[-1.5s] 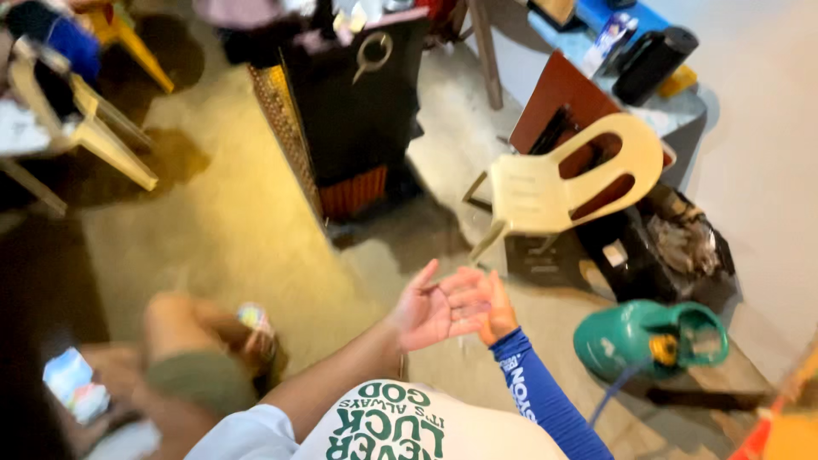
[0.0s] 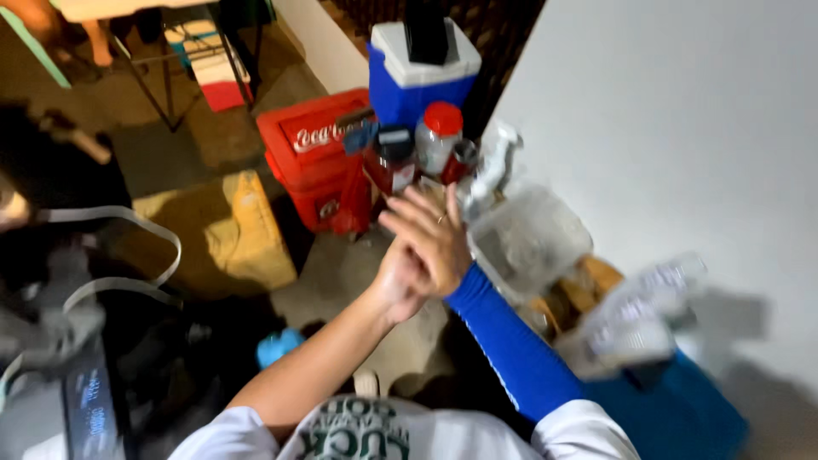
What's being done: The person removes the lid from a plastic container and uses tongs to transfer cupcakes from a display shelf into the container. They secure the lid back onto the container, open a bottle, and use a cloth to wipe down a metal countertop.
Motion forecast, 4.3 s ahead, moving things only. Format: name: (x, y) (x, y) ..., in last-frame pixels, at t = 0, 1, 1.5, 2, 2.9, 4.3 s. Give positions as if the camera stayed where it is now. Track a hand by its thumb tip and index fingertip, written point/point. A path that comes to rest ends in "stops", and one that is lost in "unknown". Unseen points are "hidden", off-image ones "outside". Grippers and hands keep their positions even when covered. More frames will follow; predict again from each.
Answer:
clear plastic container: hidden outside outside outside (52, 403) outside
blue plastic lid: hidden outside outside outside (39, 398) outside
left hand: (413, 235)/(434, 215) outside outside outside outside outside
right hand: (399, 263)/(388, 221) outside outside (451, 7)/(413, 22) (238, 274)/(208, 300) outside

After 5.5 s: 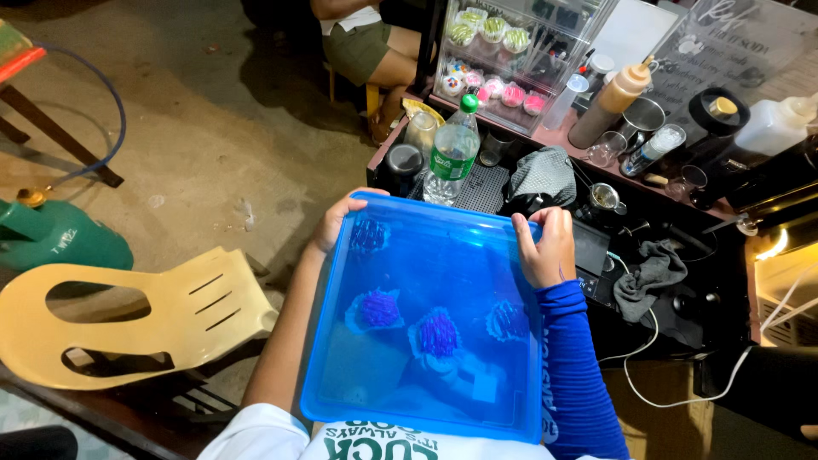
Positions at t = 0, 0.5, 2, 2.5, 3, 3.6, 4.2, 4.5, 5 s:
clear plastic container: (428, 319) (425, 317) (310, 257) (347, 261) (489, 297) (598, 330) (608, 324) (604, 325) (529, 320)
blue plastic lid: (428, 316) (426, 310) (586, 394) (715, 335) outside outside outside outside outside
left hand: (362, 201)/(384, 194) (352, 186)/(382, 194) (186, 210)/(207, 194) (228, 186)/(252, 171) (393, 174)/(420, 164) (519, 215)/(535, 206) (528, 217)/(540, 206) (513, 218)/(527, 209) (447, 265)/(467, 268)
right hand: (516, 217)/(536, 222) (539, 207)/(547, 214) (631, 383)/(633, 372) (749, 432)/(761, 414) outside outside (811, 314)/outside (808, 355)/(740, 330) (638, 382)/(602, 350)

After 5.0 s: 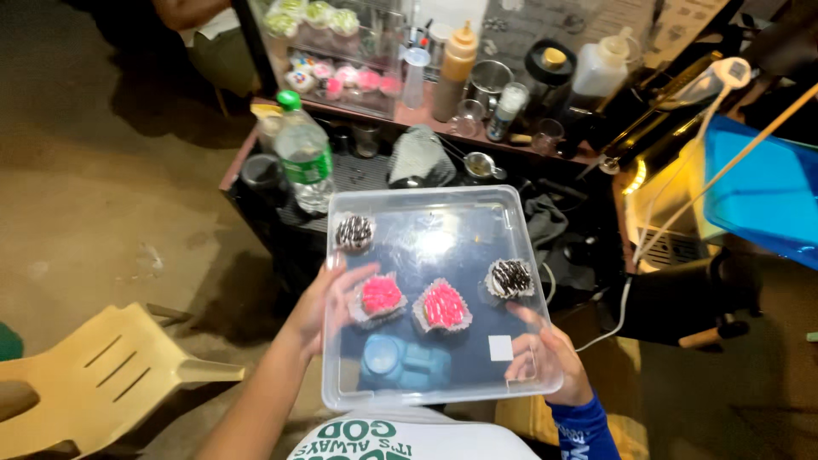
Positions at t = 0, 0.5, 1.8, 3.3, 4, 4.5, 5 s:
clear plastic container: (435, 296) (232, 291) (164, 146) (175, 138) (175, 138) (176, 142) (139, 135)
clear acrylic display panel: (332, 51) (332, 51) (331, 11) (352, 15) (362, 15) (364, 24) (366, 62)
left hand: (338, 260)/(368, 257) (80, 333)/(153, 275) (14, 151)/(96, 134) (41, 116)/(123, 111) (41, 118)/(123, 114) (40, 123)/(123, 118) outside/(78, 120)
right hand: (542, 332)/(514, 308) (385, 302)/(361, 287) outside outside outside outside outside

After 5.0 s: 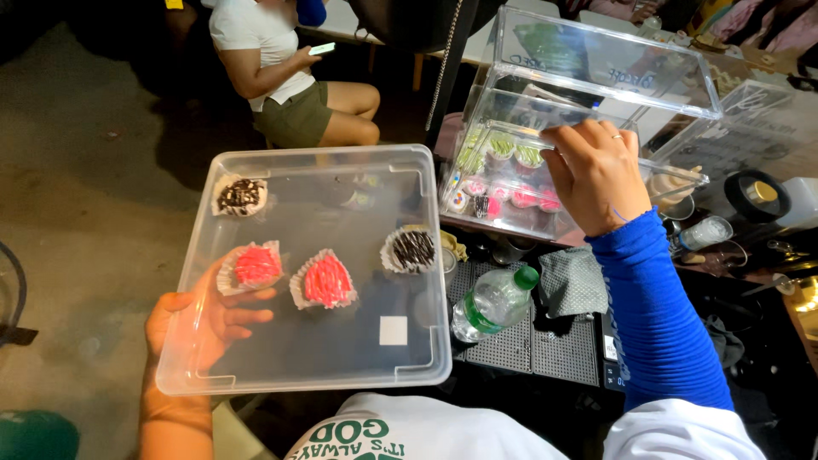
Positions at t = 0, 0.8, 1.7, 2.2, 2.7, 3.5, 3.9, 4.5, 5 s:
clear plastic container: (311, 268) (341, 270) (452, 307) (554, 355) (667, 378) (619, 353) (670, 367) (664, 392) (674, 364)
clear acrylic display panel: (569, 198) (632, 247) (724, 451) outside outside outside outside outside outside
left hand: (185, 295)/(242, 252) (214, 289)/(270, 251) (312, 312)/(371, 257) (441, 354)/(474, 290) (566, 351)/(582, 304) (549, 343)/(547, 292) (581, 361)/(577, 310) (581, 382)/(577, 338) (601, 356)/(589, 307)
right hand: (548, 156)/(547, 140) (711, 242)/(723, 220) outside outside outside outside outside outside outside

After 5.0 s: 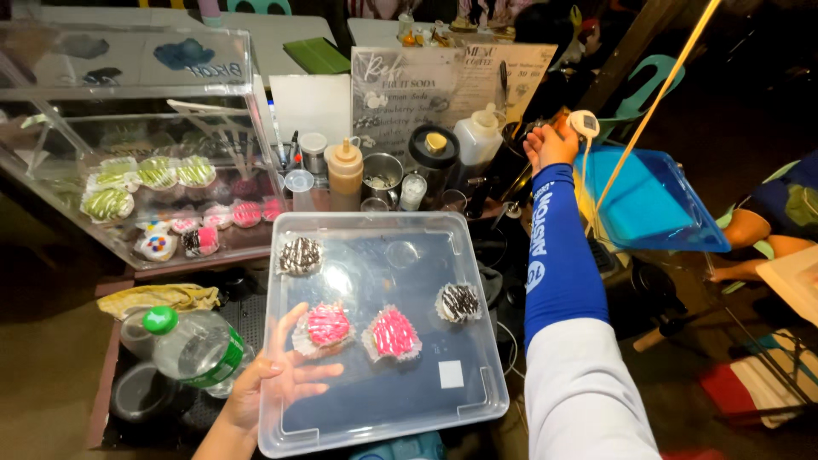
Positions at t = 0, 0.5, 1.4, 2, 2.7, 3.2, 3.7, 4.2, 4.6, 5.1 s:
clear plastic container: (380, 330) (386, 330) (236, 396) (113, 418) (111, 433) (82, 413) (64, 404) (54, 399) (82, 400) (114, 396)
gold metal tongs: hidden (535, 120) (547, 369) (358, 344) (283, 232) (269, 221) (276, 220) (279, 220) (289, 244) (257, 219)
green-drizzled cupcake: (196, 171) (196, 171) (196, 171) (196, 171) (196, 171) (196, 171) (191, 182) (184, 184) (164, 209) (38, 184)
left hand: (277, 364)/(299, 309) (284, 364)/(309, 313) outside/(139, 378) outside/(10, 429) outside/(8, 427) outside outside outside outside outside/(25, 382)
right hand: (546, 124)/(555, 120) (557, 95)/(554, 99) (549, 442)/(529, 386) (389, 426)/(334, 397) (298, 268)/(326, 250) (284, 251)/(313, 236) (290, 249)/(317, 236) (292, 250)/(317, 237) (306, 280)/(326, 266) (286, 265)/(299, 243)

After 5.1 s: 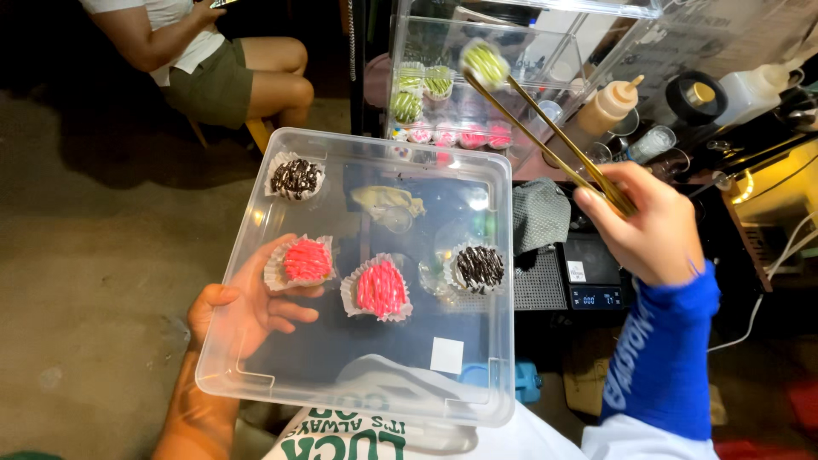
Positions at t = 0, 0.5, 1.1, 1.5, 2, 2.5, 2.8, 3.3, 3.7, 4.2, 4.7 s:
clear plastic container: (371, 272) (373, 286) (361, 287) stops
gold metal tongs: (556, 143) (491, 79) (520, 161) (482, 135) (509, 163) (549, 145) (525, 93) (572, 144) (485, 147) (467, 146) (497, 154)
green-drizzled cupcake: (484, 64) (424, 19) (401, 15) stops
green-drizzled cupcake: (438, 80) (438, 80) (438, 80) (433, 82) (448, 105) (469, 63) (455, 21) (445, 13) stops
green-drizzled cupcake: (405, 106) (405, 106) (405, 106) (405, 106) (405, 106) (405, 106) (405, 106) (405, 106) (405, 106) (398, 105) (427, 113)
left hand: (230, 296)/(292, 239) (230, 301)/(296, 241) (214, 306)/(283, 244) (215, 305)/(283, 245) (215, 302)/(282, 243) (220, 302)/(287, 243) (218, 304)/(287, 243) (217, 299)/(285, 241) (212, 301)/(285, 243) stops
right hand: (581, 197)/(592, 178) (510, 120)/(538, 106) (547, 202)/(572, 180) (504, 173)/(523, 160) (531, 202)/(550, 188) (581, 193)/(595, 174) (545, 134)/(567, 122) (600, 206)/(628, 177) (519, 187)/(538, 161) (496, 180)/(510, 158) (527, 193)/(542, 172)

